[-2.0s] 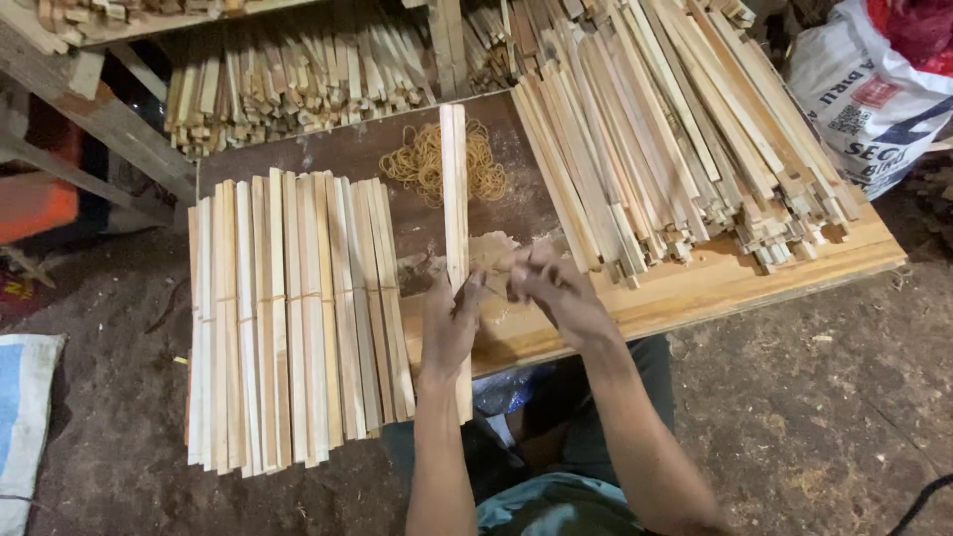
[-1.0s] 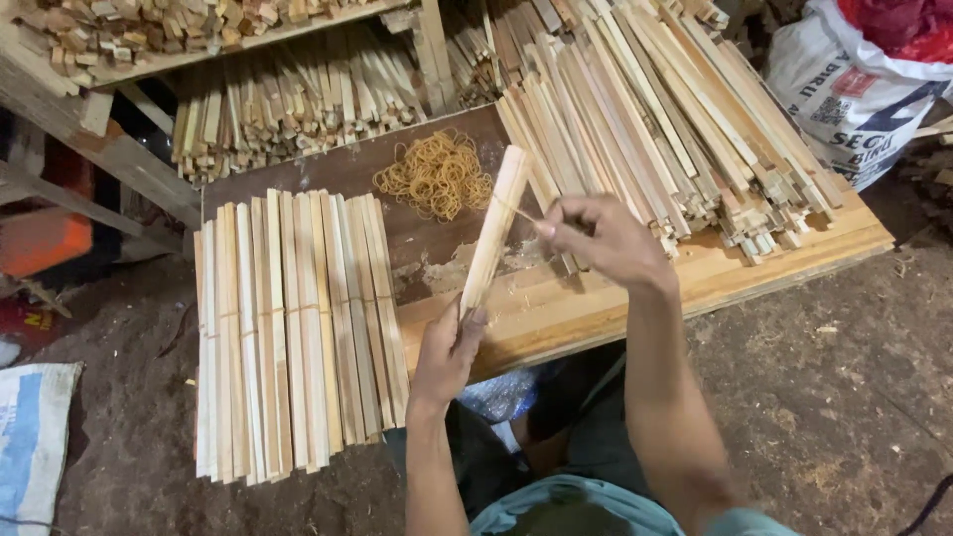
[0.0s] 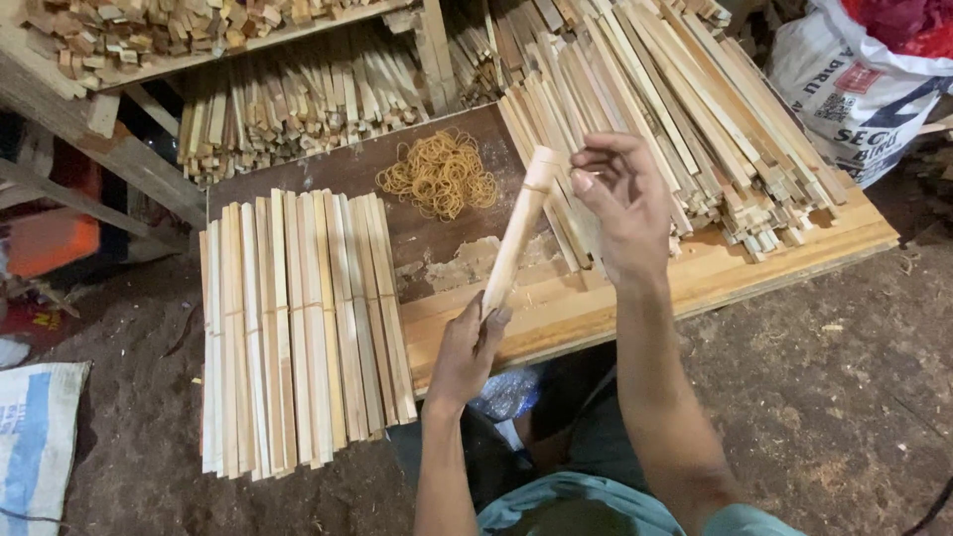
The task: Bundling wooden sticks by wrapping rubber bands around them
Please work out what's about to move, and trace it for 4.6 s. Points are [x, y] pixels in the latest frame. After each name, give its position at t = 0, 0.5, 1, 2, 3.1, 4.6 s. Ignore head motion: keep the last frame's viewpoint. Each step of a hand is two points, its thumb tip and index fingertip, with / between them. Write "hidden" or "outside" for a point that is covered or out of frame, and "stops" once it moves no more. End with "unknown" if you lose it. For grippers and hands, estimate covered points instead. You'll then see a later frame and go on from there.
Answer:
pair of pale wooden sticks: [500, 275] [507, 271] [526, 241] [414, 260] [388, 293] [388, 293]
tan rubber band: [541, 188] [535, 181] [537, 198] [413, 256] [388, 290] [388, 290]
left hand: [507, 313]/[506, 302] [516, 304]/[499, 293] [523, 303]/[526, 301] [416, 324]/[403, 297] [465, 291]/[460, 269] [598, 271]/[597, 282]
right hand: [574, 174]/[584, 140] [533, 181]/[536, 185] [542, 193]/[543, 202] [398, 274]/[411, 236] [476, 262]/[480, 253] [612, 260]/[608, 249]

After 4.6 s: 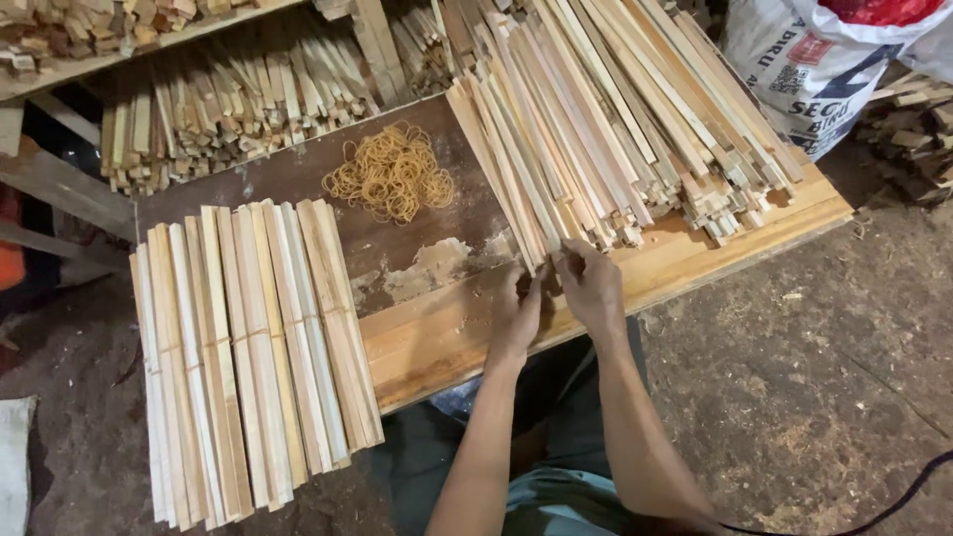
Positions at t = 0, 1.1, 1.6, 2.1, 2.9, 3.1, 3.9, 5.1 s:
pair of tan and grey wooden sticks: [514, 176] [408, 131] [445, 141] [460, 153] [400, 148] [407, 152] [389, 159] [540, 170]
left hand: [548, 274]/[550, 283] [474, 285]/[472, 294] [486, 298]/[483, 303] [512, 330]/[499, 330] [463, 268]/[453, 255] [468, 270]/[456, 257] [448, 259]/[439, 243] [495, 322]/[498, 303]
right hand: [564, 259]/[560, 247] [479, 288]/[479, 270] [490, 298]/[487, 267] [485, 306]/[486, 274] [472, 330]/[474, 310] [466, 326]/[474, 311] [468, 315]/[471, 308] [566, 117]/[560, 121]

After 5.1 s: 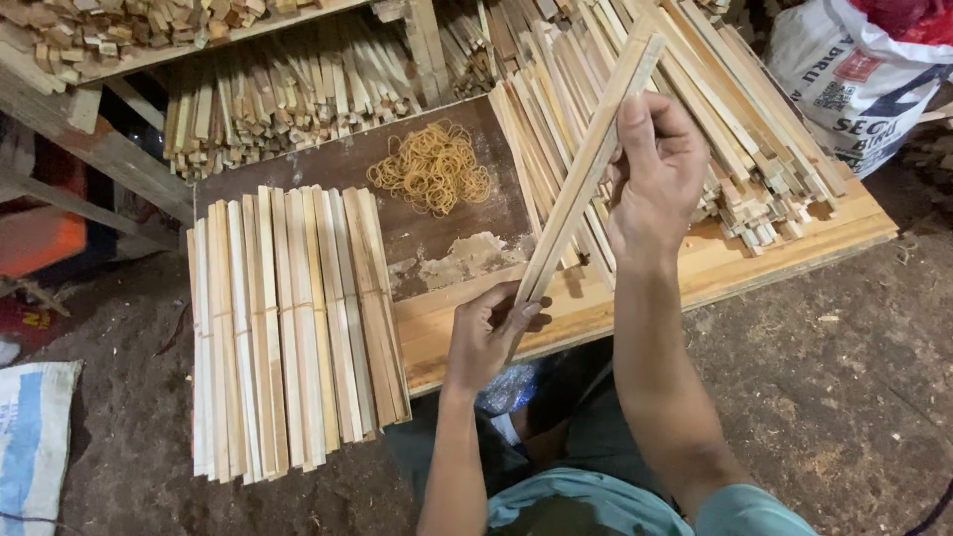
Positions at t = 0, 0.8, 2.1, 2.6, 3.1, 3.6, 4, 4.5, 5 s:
pair of tan and grey wooden sticks: [591, 164] [523, 215] [429, 231] [473, 247] [513, 276] [482, 257] [522, 260] [509, 255] [486, 260]
tan rubber band: hidden hidden [451, 239] [482, 271] [553, 172] [503, 220] [543, 203] [535, 160] [493, 209]
left hand: [537, 306]/[539, 290] [507, 313]/[512, 313] [446, 266]/[418, 252] [492, 294]/[486, 338] [508, 334]/[486, 325] [500, 316]/[486, 314] [512, 322]/[502, 329] [500, 317]/[488, 311] [493, 313]/[486, 323]
right hand: [629, 107]/[621, 111] [518, 119]/[526, 58] [453, 247]/[451, 242] [504, 265]/[476, 261] [561, 184]/[559, 157] [567, 243]/[585, 270] [576, 166]/[563, 102] [559, 148]/[565, 116] [498, 201]/[508, 216]

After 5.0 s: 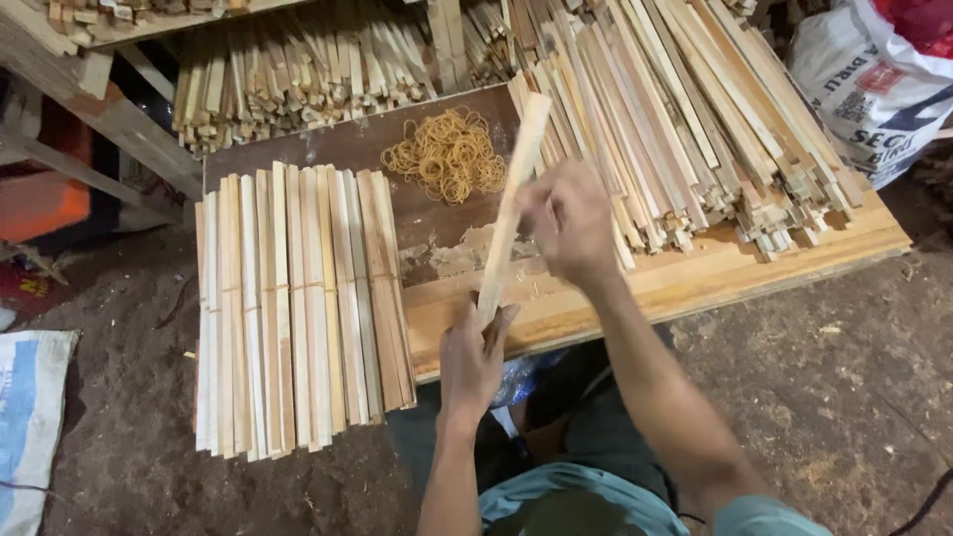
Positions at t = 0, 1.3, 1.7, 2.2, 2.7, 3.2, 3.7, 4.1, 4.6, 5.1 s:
pair of tan and grey wooden sticks: [499, 253] [381, 265] [389, 282] stops
pair of cream and pinkish wooden sticks: hidden hidden hidden hidden [546, 148] [550, 120] [453, 134] [455, 147] [475, 147] [440, 205]
tan rubber band: [517, 201] [359, 267] hidden hidden hidden hidden hidden hidden hidden hidden
left hand: [513, 306]/[503, 315] [387, 323]/[361, 299] [401, 312]/[387, 292] [540, 266]/[533, 235] [576, 254]/[564, 230] [559, 216]/[561, 211] [513, 231]/[519, 218] [528, 254]/[524, 243] [530, 249]/[530, 236] [462, 232]/[471, 220]
right hand: [522, 193]/[531, 209] [373, 272]/[382, 256] [378, 247]/[372, 259] [559, 220]/[554, 224] [605, 178]/[625, 155] [628, 183]/[625, 169] [562, 267]/[553, 243] [542, 277]/[532, 256] [534, 303]/[531, 273] [506, 342]/[503, 326]

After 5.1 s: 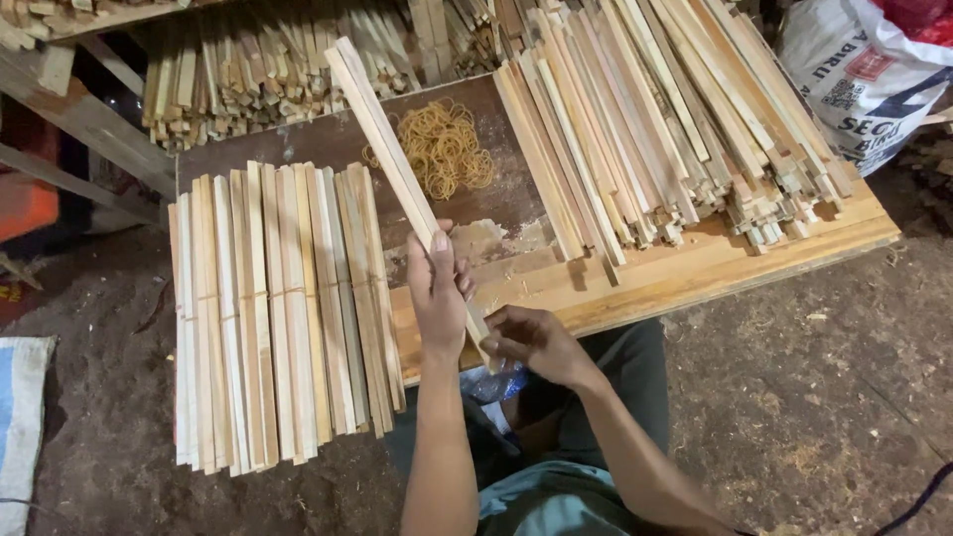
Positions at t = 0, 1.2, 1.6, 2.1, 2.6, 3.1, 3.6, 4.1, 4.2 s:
pair of cream and pinkish wooden sticks: [417, 208] [434, 248] [449, 244] [479, 272] [506, 283] [514, 286] [487, 274] [510, 275] [514, 276]
tan rubber band: hidden [471, 183] [482, 267] [545, 201] [547, 160] [548, 186] [512, 210] [541, 170] [551, 181]
left hand: [440, 237]/[449, 225] [442, 257]/[437, 247] [461, 267]/[467, 254] [493, 304]/[496, 304] [513, 323]/[515, 318] [511, 327]/[506, 306] [497, 305]/[511, 318] [524, 316]/[497, 296] [527, 320]/[508, 302]
right hand: [489, 347]/[486, 331] [474, 186]/[473, 185] [496, 268]/[498, 283] [536, 204]/[533, 174] [543, 181]/[544, 141] [554, 187]/[560, 152] [633, 178]/[610, 214] [526, 168]/[530, 144] [527, 176]/[533, 151]

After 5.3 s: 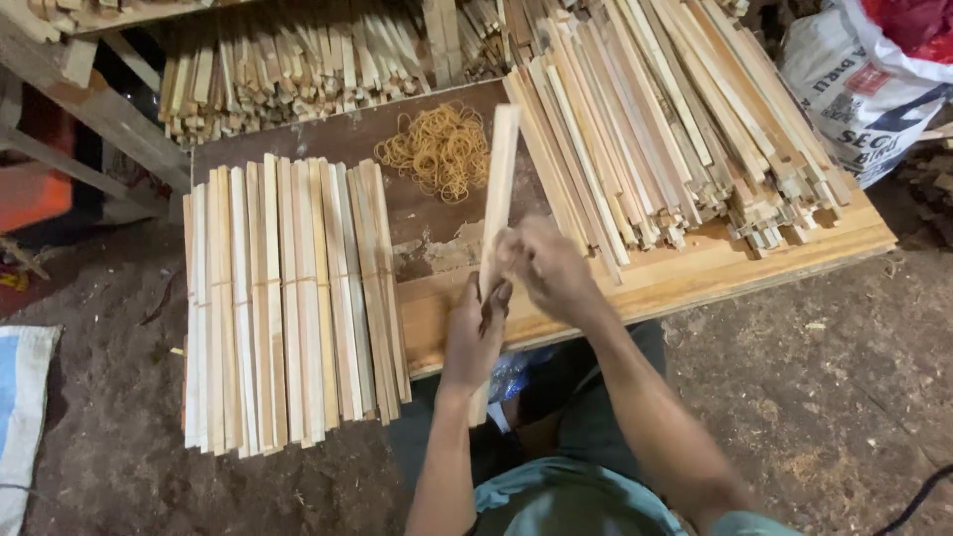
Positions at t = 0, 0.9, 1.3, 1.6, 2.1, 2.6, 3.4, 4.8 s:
pair of cream and pinkish wooden sticks: [490, 261] [488, 231] [416, 259] [368, 276] stops
pair of yellowish wooden sticks: hidden hidden hidden hidden hidden [532, 157] [527, 175] [474, 163]
tan rubber band: [497, 241] [481, 232] [397, 261] [340, 280] hidden hidden hidden hidden
left hand: [504, 291]/[489, 275] [487, 297]/[504, 302] [408, 318]/[379, 293] [372, 328]/[349, 304] [395, 319]/[380, 296] [532, 270]/[529, 249] [557, 245]/[549, 231] [515, 234]/[533, 225]
right hand: [509, 247]/[513, 256] [506, 231]/[507, 198] [406, 271]/[418, 232] [352, 285]/[365, 248] [360, 284]/[371, 258] [543, 232]/[549, 215] [565, 233]/[555, 233] [532, 288]/[521, 288]

